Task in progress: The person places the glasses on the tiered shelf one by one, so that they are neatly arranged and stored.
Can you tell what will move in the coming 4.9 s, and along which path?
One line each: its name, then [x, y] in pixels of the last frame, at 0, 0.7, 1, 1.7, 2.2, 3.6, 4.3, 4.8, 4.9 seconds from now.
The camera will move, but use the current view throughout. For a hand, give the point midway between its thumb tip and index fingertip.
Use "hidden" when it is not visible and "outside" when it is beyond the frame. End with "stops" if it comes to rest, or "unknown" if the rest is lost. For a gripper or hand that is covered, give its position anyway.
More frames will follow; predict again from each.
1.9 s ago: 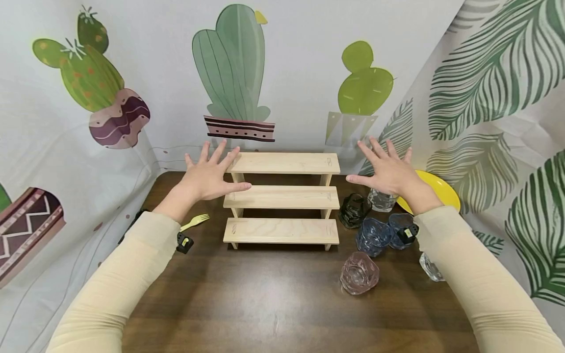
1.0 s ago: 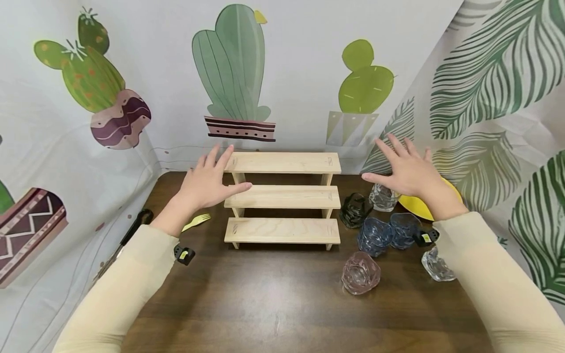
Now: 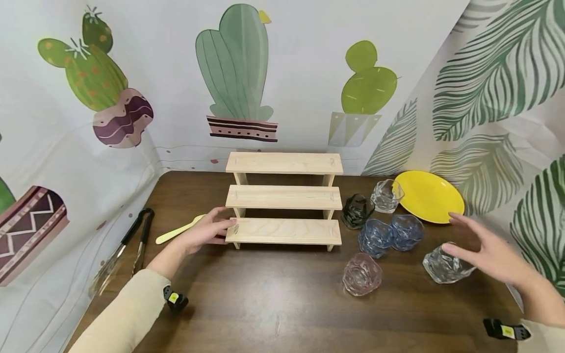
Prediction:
clear glass: [447, 264] [449, 264] [450, 263] [449, 263] [449, 261] [411, 190] [344, 162] [299, 153] [292, 152]
right hand: [449, 229] [453, 260] [455, 263] [459, 263] [459, 262] [418, 188] [348, 157] [302, 147] [294, 146]

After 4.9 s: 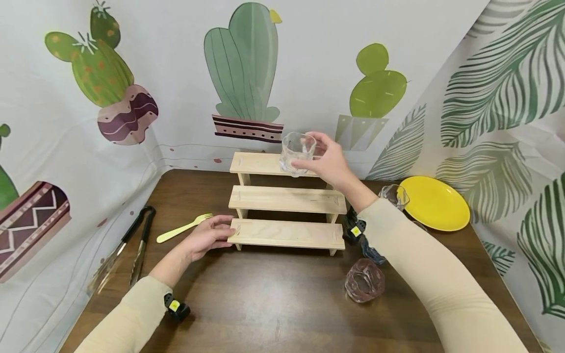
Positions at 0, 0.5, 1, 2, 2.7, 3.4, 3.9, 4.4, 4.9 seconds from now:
clear glass: [298, 154] [270, 151] [266, 149] stops
right hand: [300, 148] [271, 146] [266, 144] [305, 141] [407, 186] [419, 230] [412, 237] stops

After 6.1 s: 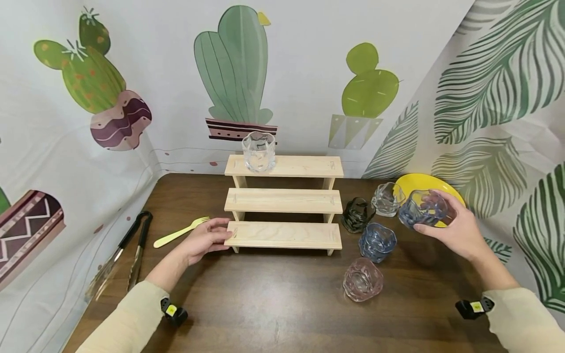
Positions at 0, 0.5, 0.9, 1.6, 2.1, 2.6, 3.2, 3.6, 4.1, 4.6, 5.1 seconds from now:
blue glass: [422, 210] [407, 187] [379, 173] [338, 156] [317, 154] [313, 154] stops
right hand: [425, 209] [408, 185] [380, 170] [338, 153] [318, 151] [314, 151] [324, 148] [349, 156] [378, 201] [384, 235] [382, 242]

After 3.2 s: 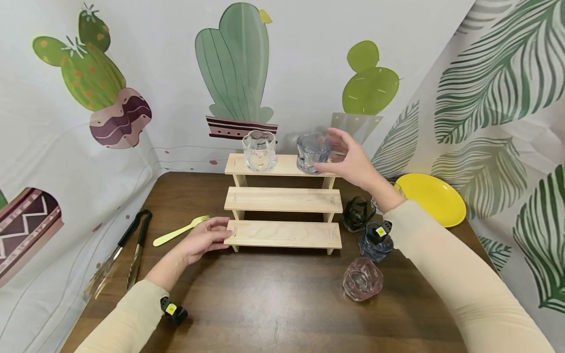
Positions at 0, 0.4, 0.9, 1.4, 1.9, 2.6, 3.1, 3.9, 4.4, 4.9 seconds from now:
blue glass: [375, 244] [375, 244] [375, 244] [375, 244] [378, 242] [380, 243] [389, 231] [357, 207] [307, 198] [276, 194]
right hand: [324, 147] [350, 155] [378, 200] [384, 234] [382, 241] [383, 244] [393, 233] [361, 206] [310, 198] [278, 192]

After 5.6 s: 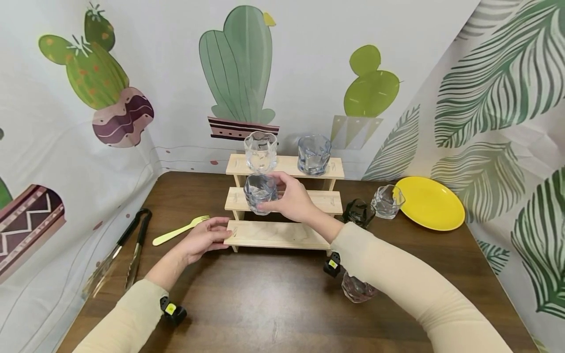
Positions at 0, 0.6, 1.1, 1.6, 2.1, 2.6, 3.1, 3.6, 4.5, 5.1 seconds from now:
pink glass: [357, 288] [357, 288] [357, 288] [357, 288] [357, 288] [363, 281] [359, 282] [357, 281] [354, 252] [334, 216]
right hand: [262, 191] [261, 190] [279, 193] [336, 220] [365, 271] [361, 281] [362, 280] [362, 279] [359, 251] [339, 213]

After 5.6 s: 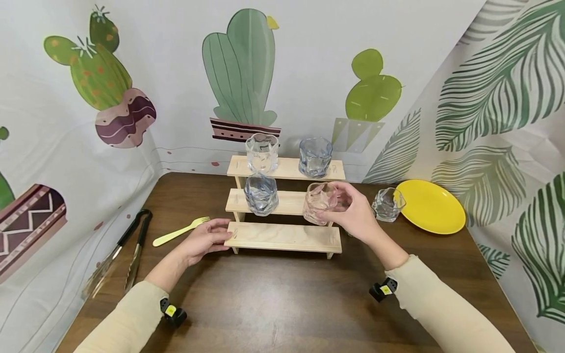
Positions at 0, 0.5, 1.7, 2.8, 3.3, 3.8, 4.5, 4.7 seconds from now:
dark smoky green glass: [358, 220] [358, 220] [358, 220] [360, 219] [362, 220] [369, 221] [349, 233] [338, 237]
right hand: [325, 200] [320, 194] [358, 195] [360, 217] [364, 218] [372, 217] [353, 232] [339, 237]

